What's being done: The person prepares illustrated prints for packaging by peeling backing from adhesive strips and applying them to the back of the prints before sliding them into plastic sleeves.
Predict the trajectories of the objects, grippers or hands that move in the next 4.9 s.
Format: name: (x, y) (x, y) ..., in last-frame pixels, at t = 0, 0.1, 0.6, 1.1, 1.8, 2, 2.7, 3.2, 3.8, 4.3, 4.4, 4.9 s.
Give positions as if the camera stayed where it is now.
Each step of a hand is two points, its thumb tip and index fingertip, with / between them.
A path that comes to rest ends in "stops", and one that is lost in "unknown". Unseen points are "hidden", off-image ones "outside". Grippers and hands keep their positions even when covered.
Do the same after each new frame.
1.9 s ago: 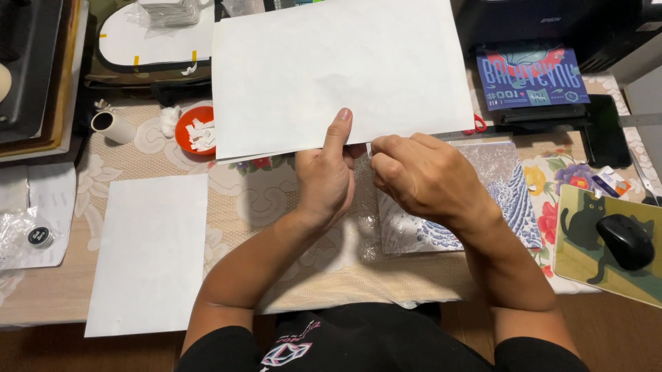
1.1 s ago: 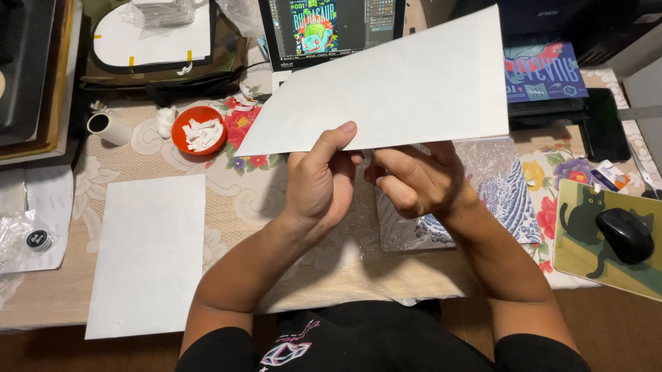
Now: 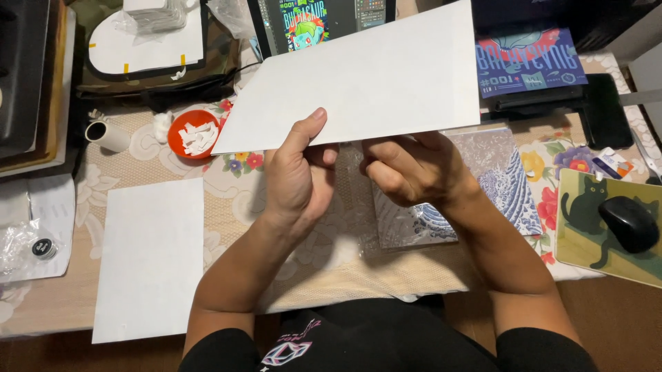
Back to the Future print with white back: (357, 85) (354, 85) (228, 97) (264, 206) (311, 227) stops
small white tape strip: hidden hidden (450, 208) hidden hidden hidden hidden (358, 137) (361, 154) (360, 158) (362, 155) (377, 131)
left hand: (323, 115)/(321, 114) (320, 115)/(317, 113) (229, 148)/(230, 153) (250, 235)/(245, 221) (254, 191)/(254, 188) (226, 99)/(229, 99) (231, 100)/(232, 101) (329, 131)/(339, 126) (347, 141)/(357, 144) (350, 158)/(350, 158) (351, 157)/(352, 156) (353, 145)/(352, 150)
right hand: (357, 165)/(375, 169) (357, 164)/(373, 167) (452, 207)/(519, 194) (423, 160)/(431, 149) (397, 149)/(393, 153) (383, 155)/(383, 156) (383, 160)/(387, 158) (366, 147)/(361, 122) (367, 159)/(365, 154) (368, 159)/(367, 156) (369, 158)/(369, 155) (374, 148)/(369, 126)

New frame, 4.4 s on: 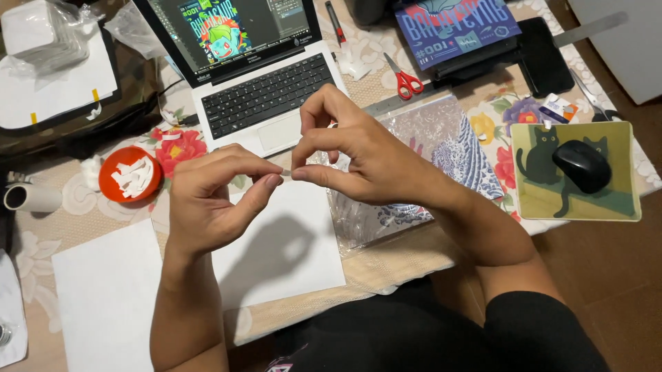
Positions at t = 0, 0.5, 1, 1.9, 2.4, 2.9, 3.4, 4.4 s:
small white tape strip: (287, 173) (295, 145) (304, 159) (295, 174) (292, 155) (292, 156) (298, 175) (299, 168)
left hand: (278, 176)/(279, 175) (278, 162)/(279, 167) (284, 167)/(287, 163) (287, 176)/(291, 172) (291, 179)/(292, 174) stops
right hand: (292, 176)/(293, 172) (295, 164)/(284, 142) (302, 170)/(306, 146) (301, 175)/(309, 163) stops

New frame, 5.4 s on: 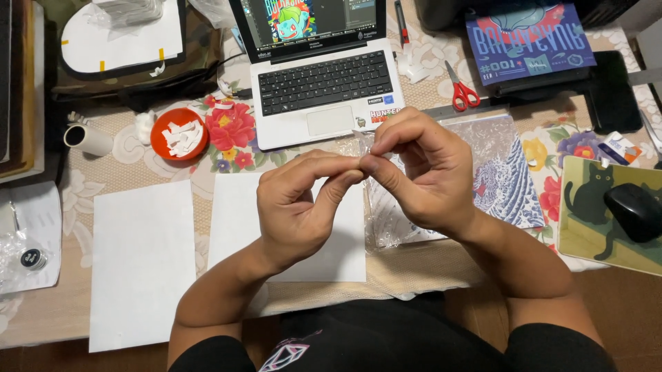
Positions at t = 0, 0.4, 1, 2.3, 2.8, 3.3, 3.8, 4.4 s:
small white tape strip: (363, 157) (374, 159) (359, 163) (380, 178) (373, 184) (376, 185) (373, 177) (380, 174)
left hand: (360, 174)/(360, 166) (362, 175)/(361, 168) (346, 163)/(346, 164) (359, 186)/(359, 188) (372, 191)/(372, 192) (372, 190)/(372, 191) (360, 184)/(362, 185) (374, 186)/(350, 161)
right hand: (366, 162)/(380, 150) (364, 166)/(390, 138) (368, 164)/(407, 133) (445, 170)/(391, 151) (385, 157)/(377, 185) (416, 147)/(390, 182) (380, 162)/(380, 170) (389, 148)/(388, 174)

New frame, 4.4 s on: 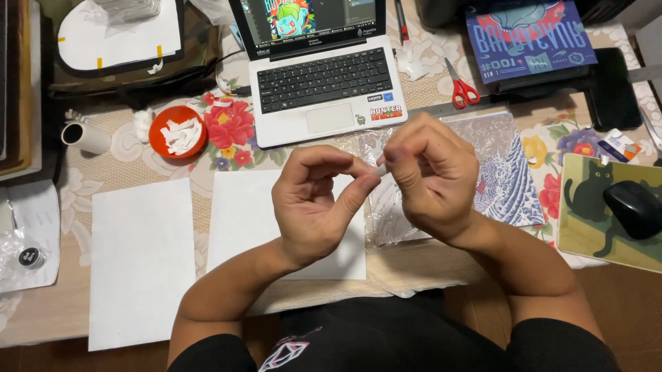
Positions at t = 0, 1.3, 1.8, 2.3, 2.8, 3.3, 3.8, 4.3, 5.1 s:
small white tape strip: (381, 170) (392, 170) (382, 174) (392, 152) (388, 165) (398, 169) (148, 90) hidden hidden
left hand: (374, 183)/(351, 158) (371, 189)/(325, 167) (373, 184)/(334, 161) (381, 185)/(343, 150) (372, 185)/(340, 158) (375, 183)/(353, 161) (134, 100)/(135, 92) (155, 130)/(155, 121) (223, 186)/(213, 182)
right hand: (390, 144)/(389, 171) (417, 163)/(376, 159) (390, 138)/(385, 170) (383, 147)/(389, 171) (382, 158)/(385, 169) (447, 121)/(426, 148) (405, 121)/(413, 140) (333, 211)/(332, 165) (338, 206)/(338, 169)

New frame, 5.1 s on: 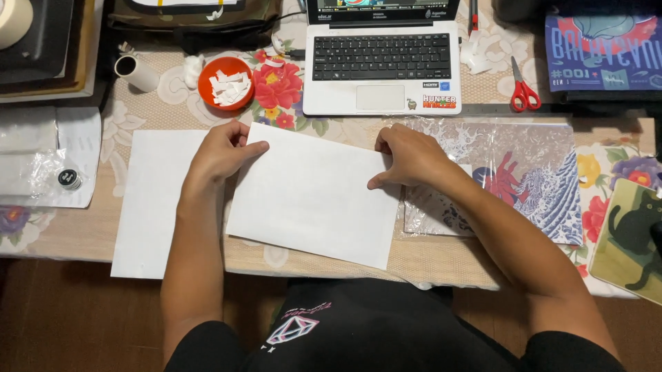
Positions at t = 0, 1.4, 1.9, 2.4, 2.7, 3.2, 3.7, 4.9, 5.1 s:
Back to the Future print with white back: (316, 195) (329, 89) (344, 114) (363, 94) (397, 87) (307, 197) (295, 195) (295, 174) (309, 177)
stiff off-white board: hidden hidden hidden (357, 170) (335, 190) (346, 199) (359, 210) stops
left hand: (264, 147)/(253, 140) (203, 68)/(194, 64) (229, 88)/(224, 81) (258, 135)/(242, 102) (261, 155)/(257, 118) (223, 141)/(239, 143) (235, 155)/(231, 148) (227, 162)/(227, 154) (248, 151)/(253, 142)
right hand: (375, 187)/(382, 151) (411, 110)/(441, 48) (407, 121)/(437, 70) (423, 83)/(421, 64) (428, 110)/(429, 88) (368, 210)/(367, 218) (381, 206)/(373, 175) (408, 199)/(407, 199) (413, 209)/(405, 200)

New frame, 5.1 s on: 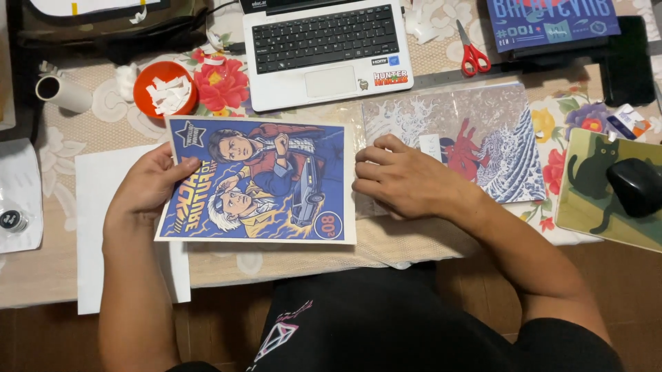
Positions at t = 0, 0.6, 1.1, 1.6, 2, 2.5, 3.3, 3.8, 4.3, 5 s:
Back to the Future print with white back: (259, 181) (272, 154) (283, 147) (294, 162) (297, 166) (302, 169) (353, 157) (379, 153) (332, 151) (376, 151)
left hand: (198, 161)/(204, 151) (219, 129)/(226, 117) (231, 129)/(233, 119) (234, 145)/(236, 138) (233, 150)/(237, 144) (235, 155)/(241, 148) (283, 141)/(289, 136) (311, 150)/(304, 135) (259, 133)/(252, 124) (300, 147)/(295, 133)
right hand: (377, 194)/(367, 186) (370, 196)/(363, 191) (357, 213)/(364, 200) (360, 206)/(371, 204) (351, 218)/(375, 201) (365, 227)/(374, 210) (376, 213)/(368, 203) (381, 190)/(367, 177) (427, 214)/(422, 189) (381, 219)/(402, 193)

